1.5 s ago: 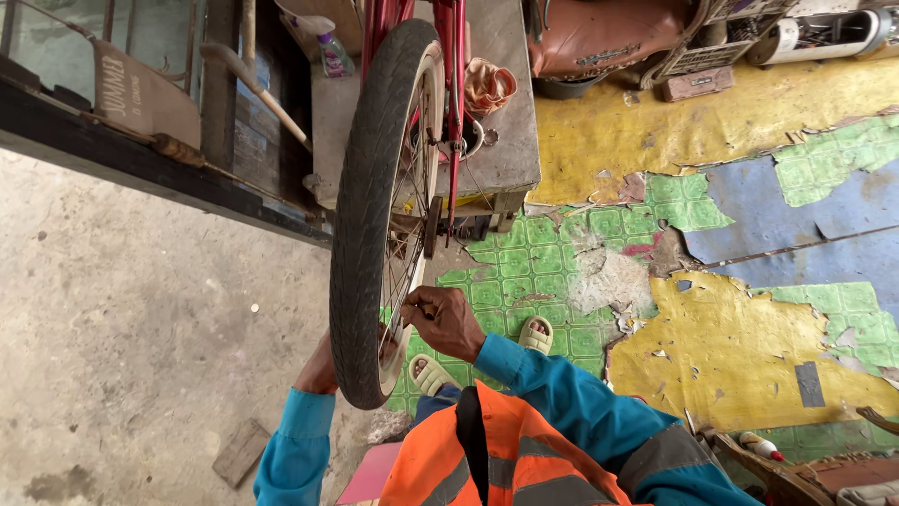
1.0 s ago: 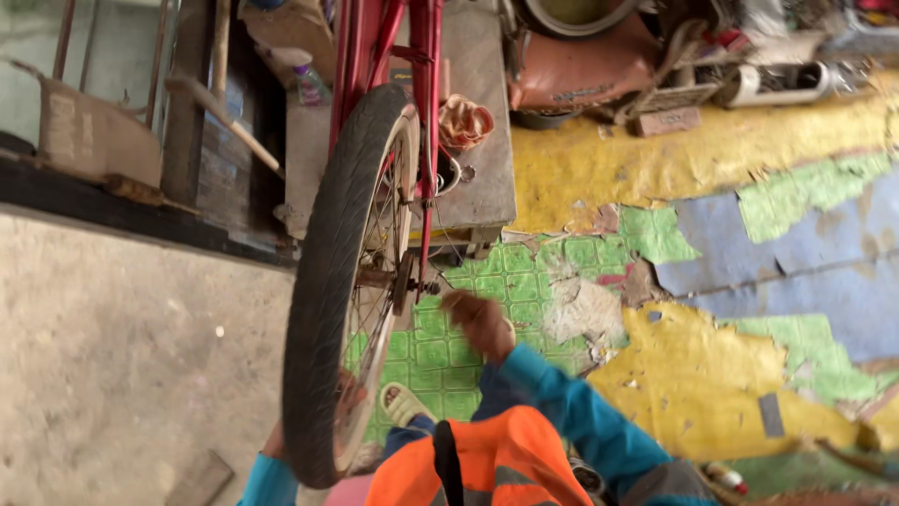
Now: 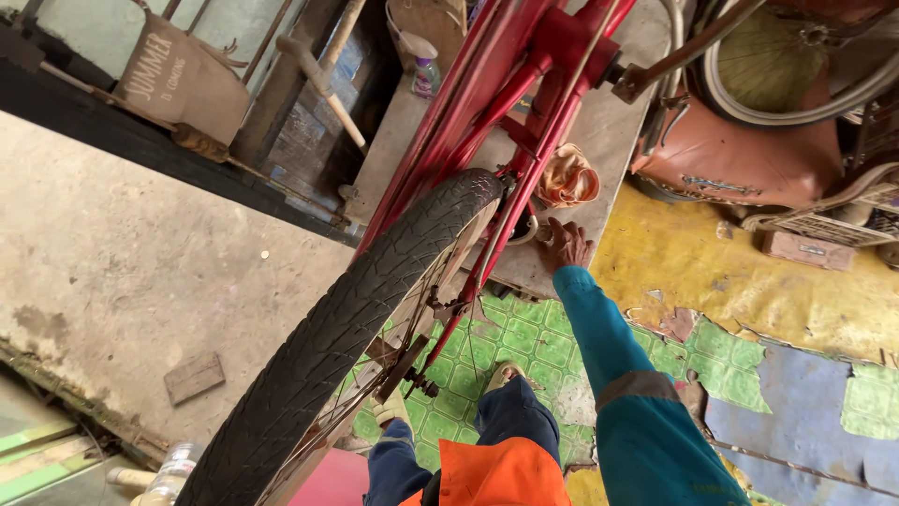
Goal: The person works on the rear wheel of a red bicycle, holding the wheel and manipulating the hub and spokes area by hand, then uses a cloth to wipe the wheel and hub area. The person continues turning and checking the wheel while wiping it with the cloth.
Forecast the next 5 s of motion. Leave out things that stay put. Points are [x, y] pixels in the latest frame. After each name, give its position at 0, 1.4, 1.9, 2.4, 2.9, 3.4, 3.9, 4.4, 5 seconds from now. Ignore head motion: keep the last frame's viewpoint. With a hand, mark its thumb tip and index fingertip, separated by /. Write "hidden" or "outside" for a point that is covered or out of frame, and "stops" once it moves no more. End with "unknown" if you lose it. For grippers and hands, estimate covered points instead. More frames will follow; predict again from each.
bicycle rear wheel with black tire: [351, 344] [366, 338] [367, 323] [359, 331] [353, 336] [343, 353] stops
small round metal spoke wrench: [544, 233] [386, 395] [365, 404] [358, 397] [357, 396] [355, 402] stops
left hand: [434, 430]/[443, 427] [314, 390]/[343, 400] [308, 389]/[340, 385] [298, 399]/[331, 386] [299, 424]/[323, 398] [307, 471]/[319, 439] [306, 472]/[316, 458] [301, 476]/[322, 444] [298, 468]/[326, 427]
right hand: [522, 229]/[540, 200] [337, 435]/[349, 406] [306, 459]/[333, 422] [296, 451]/[326, 446] [307, 459]/[327, 448] [300, 470]/[312, 457] [294, 470]/[310, 456] [297, 468]/[312, 459] [291, 474]/[309, 468]

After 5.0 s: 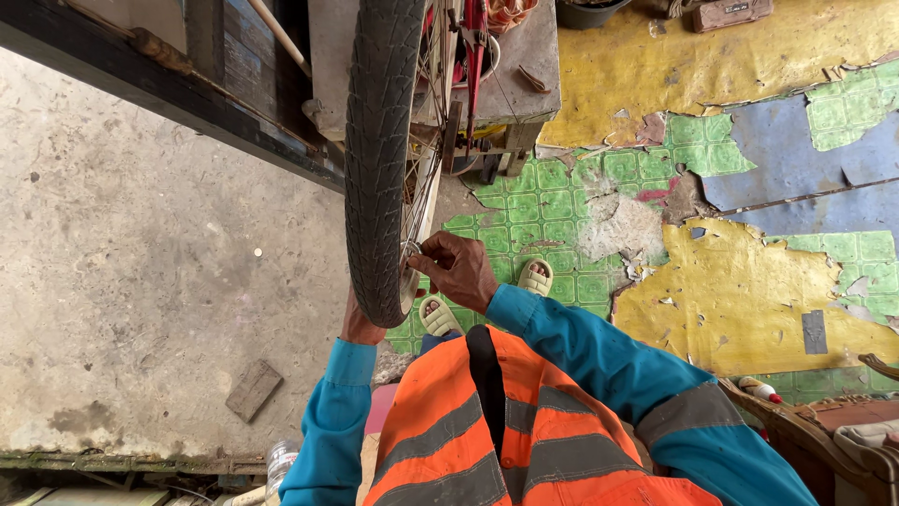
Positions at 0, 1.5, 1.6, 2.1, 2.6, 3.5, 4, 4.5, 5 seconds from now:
left hand: [401, 243]/[405, 220] [405, 268]/[408, 242] [400, 266]/[407, 243] [400, 268]/[407, 245] [395, 256]/[402, 230] [400, 250]/[407, 233] [421, 271]/[414, 253] [398, 251]/[407, 240] [402, 254]/[414, 244]
right hand: [397, 252]/[408, 251] [408, 246]/[395, 235] [408, 246]/[392, 239] [407, 243]/[395, 247] [406, 244]/[393, 243] [405, 248]/[395, 251] [406, 246]/[395, 240] [407, 244]/[398, 234] [397, 259]/[403, 240]

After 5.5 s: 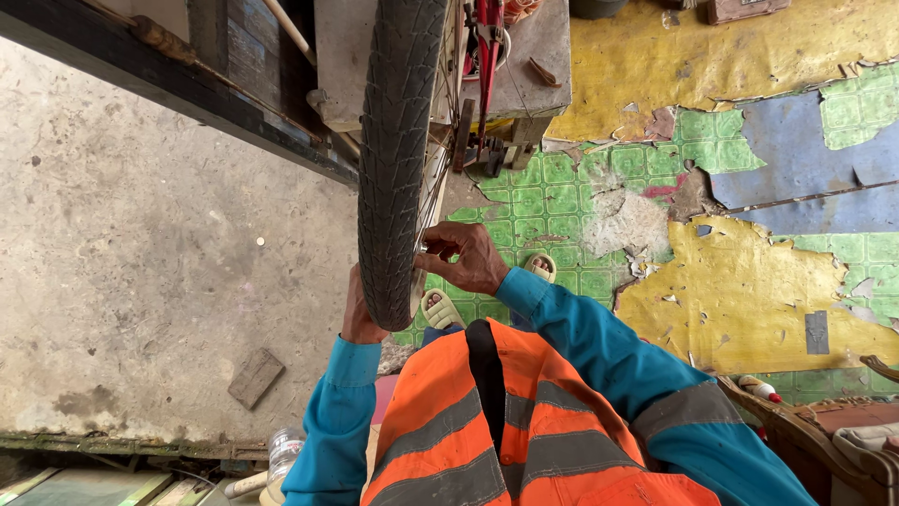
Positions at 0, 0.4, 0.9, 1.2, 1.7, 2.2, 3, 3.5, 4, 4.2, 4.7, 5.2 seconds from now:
left hand: [420, 250]/[422, 241] [405, 245]/[416, 231] [409, 248]/[418, 241] [408, 257]/[416, 242] [416, 255]/[421, 241] [410, 260]/[414, 237] [417, 255]/[415, 234] [410, 252]/[411, 232] [405, 253]/[410, 231] [408, 261]/[415, 240] [415, 261]/[421, 246] [412, 269]/[415, 241]

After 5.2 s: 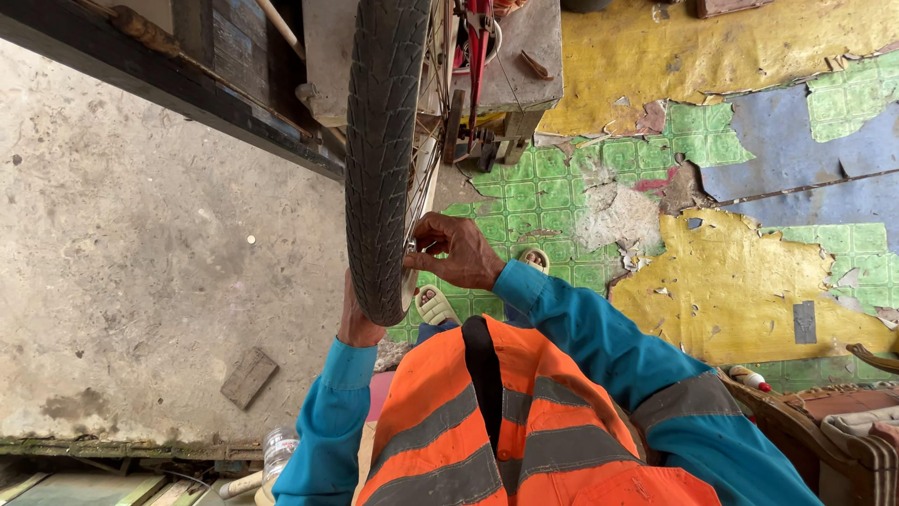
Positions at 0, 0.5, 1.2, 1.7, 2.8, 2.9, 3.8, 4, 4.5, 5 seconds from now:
bicycle rear wheel with black tire: [392, 134] [393, 132] [389, 130] [387, 127] [383, 120] [381, 117] [376, 112] [378, 112] [382, 96] [376, 102]
small round metal spoke wrench: [412, 247] [419, 248] [408, 239] [405, 237] [410, 213] [412, 216] [441, 217] [427, 227] [430, 204] [466, 175]
left hand: [405, 260]/[408, 233] [412, 266]/[415, 252] [414, 258]/[404, 220] [423, 263]/[416, 234] [396, 248]/[397, 227] [392, 248]/[396, 231] [388, 237]/[379, 216] [386, 233]/[382, 213] [392, 217]/[389, 192] [389, 203]/[388, 177]
right hand: [393, 260]/[400, 233] [404, 258]/[404, 228] [402, 233]/[392, 245] [393, 235]/[403, 250] [394, 207]/[401, 201] [391, 208]/[399, 210] [406, 203]/[415, 208] [393, 215]/[392, 213] [412, 205]/[416, 194] [458, 161]/[451, 166]

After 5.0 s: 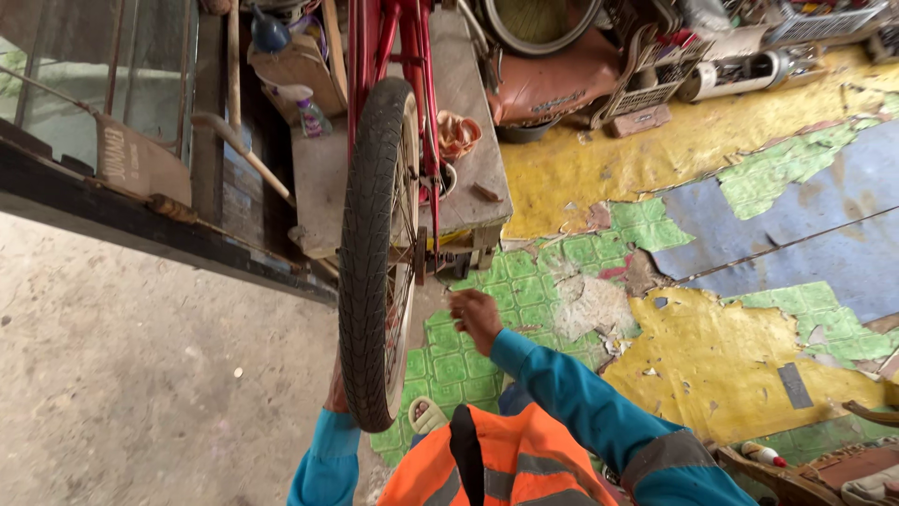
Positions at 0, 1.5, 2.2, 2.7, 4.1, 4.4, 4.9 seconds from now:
small round metal spoke wrench: [451, 297] hidden [453, 176] stops
crumpled orange cloth: [458, 135] [458, 135] [453, 134] [534, 179] [407, 363] [411, 391] [410, 345]
left hand: [392, 330]/[389, 309] [431, 315]/[441, 326] [479, 275]/[475, 285] [548, 250]/[517, 236] [378, 392]/[348, 386] [380, 368]/[344, 363] [385, 391]/[344, 391]
right hand: [444, 287]/[438, 291] [447, 135]/[443, 141] [439, 83]/[442, 85] [536, 123]/[524, 136] [396, 316]/[384, 326] [388, 375]/[389, 381] [397, 344]/[385, 333]

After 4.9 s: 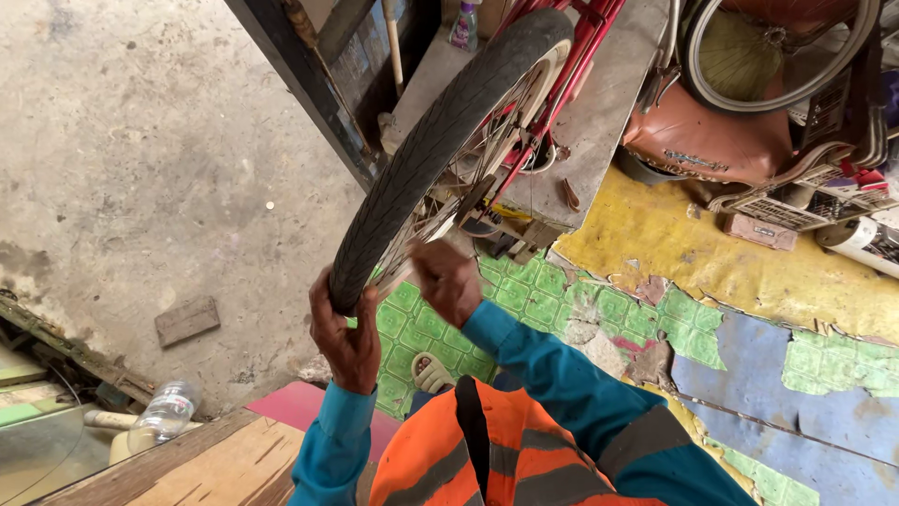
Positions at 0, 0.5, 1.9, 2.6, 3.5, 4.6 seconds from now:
crumpled orange cloth: [419, 270] [430, 276] [421, 287] [412, 298] [394, 294] [437, 224]
left hand: [369, 287]/[334, 261] [360, 295]/[334, 257] [384, 290]/[335, 261] [372, 283]/[341, 268] [375, 265]/[346, 240] [362, 278]/[336, 249]
right hand: [408, 257]/[404, 239] [445, 242]/[430, 243] [425, 257]/[422, 254] [425, 266]/[418, 262] [401, 248]/[395, 249] [434, 226]/[434, 214]

